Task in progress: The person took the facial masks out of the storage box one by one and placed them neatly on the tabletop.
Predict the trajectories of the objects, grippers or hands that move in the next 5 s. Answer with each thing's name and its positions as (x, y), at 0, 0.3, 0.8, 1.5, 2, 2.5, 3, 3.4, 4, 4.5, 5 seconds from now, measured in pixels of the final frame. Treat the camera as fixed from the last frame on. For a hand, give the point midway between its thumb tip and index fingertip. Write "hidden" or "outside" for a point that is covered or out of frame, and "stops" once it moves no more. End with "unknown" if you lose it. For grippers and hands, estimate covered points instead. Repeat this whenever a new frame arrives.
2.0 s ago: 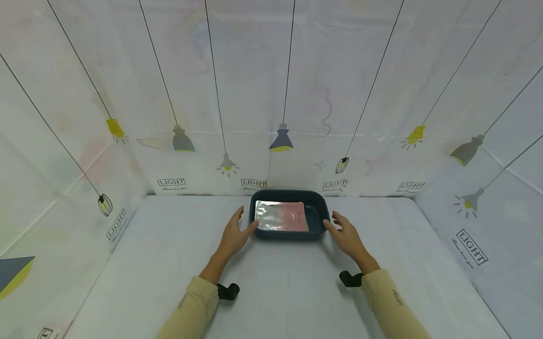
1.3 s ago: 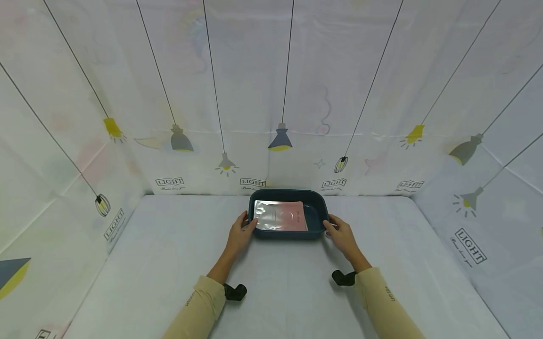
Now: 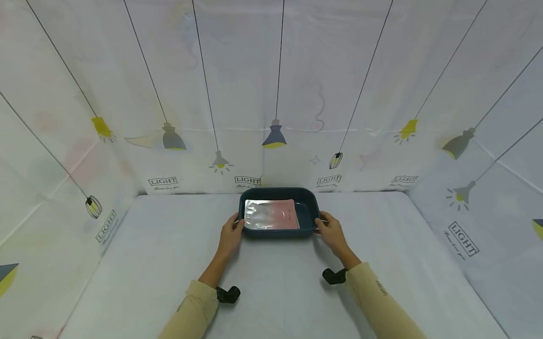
dark blue storage box: (279, 213) (271, 212) (252, 214) (232, 219) stops
pink and silver mask packet: (271, 215) (262, 214) (244, 216) (224, 221) stops
left hand: (248, 214) (240, 215) (220, 217) (200, 222) stops
right hand: (322, 214) (314, 213) (295, 216) (277, 222) (275, 222) (277, 221) (279, 209) (268, 205) (255, 221) stops

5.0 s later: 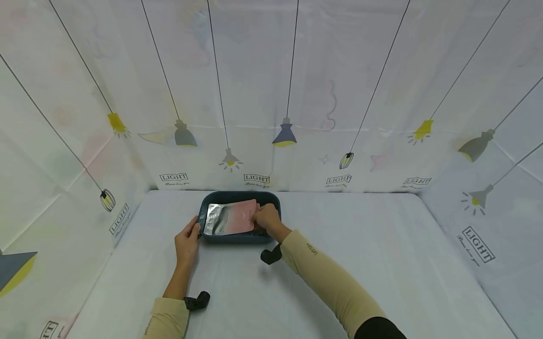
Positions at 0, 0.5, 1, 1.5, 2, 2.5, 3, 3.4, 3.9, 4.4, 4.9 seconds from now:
pink and silver mask packet: (231, 218) (231, 214) (233, 212) (245, 204) (255, 197) (271, 190) (287, 189) (302, 191) (310, 198) (307, 206) (304, 211)
right hand: (259, 218) (260, 214) (263, 208) (274, 201) (285, 194) (300, 187) (317, 188) (331, 192) (340, 198) (336, 205) (332, 211)

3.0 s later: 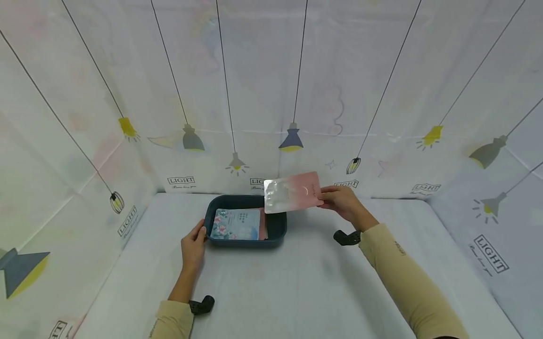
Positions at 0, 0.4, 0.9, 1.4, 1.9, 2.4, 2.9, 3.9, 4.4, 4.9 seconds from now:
pink and silver mask packet: (293, 193) (307, 196) (316, 203) (313, 210) (310, 216) stops
right hand: (323, 192) (338, 197) (347, 203) (342, 210) (339, 216) (339, 220) (343, 219) (318, 199) (300, 196) (283, 200)

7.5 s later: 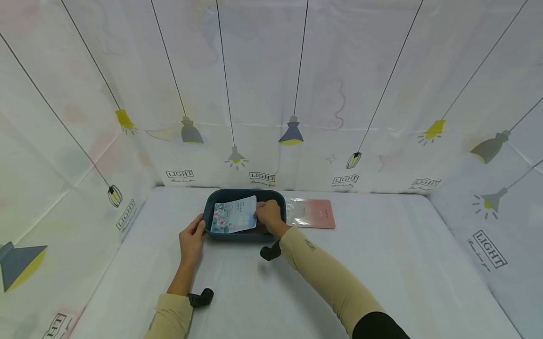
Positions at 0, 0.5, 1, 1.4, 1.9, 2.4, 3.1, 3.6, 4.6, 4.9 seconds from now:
blue floral mask packet: (234, 215) (239, 214) (250, 212) (257, 208) (266, 202) (281, 198) (304, 195) (322, 197) (352, 201) (357, 203)
right hand: (263, 212) (265, 210) (275, 206) (283, 202) (294, 196) (309, 191) (334, 189) (351, 191) (379, 195) (385, 198)

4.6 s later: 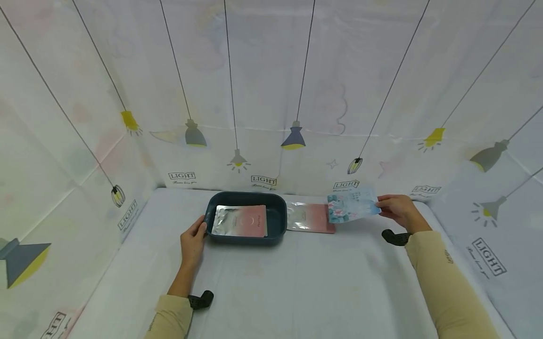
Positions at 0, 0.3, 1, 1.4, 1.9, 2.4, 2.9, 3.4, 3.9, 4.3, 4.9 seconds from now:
blue floral mask packet: (353, 204) (358, 207) (360, 215) stops
right hand: (380, 200) (385, 203) (387, 211) (388, 218) (385, 222) (385, 215) (366, 203) (342, 195) (314, 193) (291, 196) (270, 211)

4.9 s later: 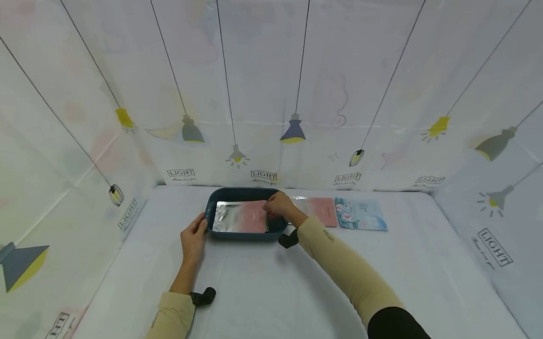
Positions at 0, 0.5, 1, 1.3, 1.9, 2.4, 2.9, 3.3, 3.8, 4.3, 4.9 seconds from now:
pink and silver mask packet: (240, 217) (240, 216) (239, 216) (238, 216) (239, 214) (241, 211) (249, 205) (255, 200) (266, 191) (281, 187) (298, 195)
right hand: (271, 207) (269, 216) (270, 215) (268, 215) (267, 211) (271, 205) (277, 198) (284, 194) (299, 186) (315, 184) (332, 191)

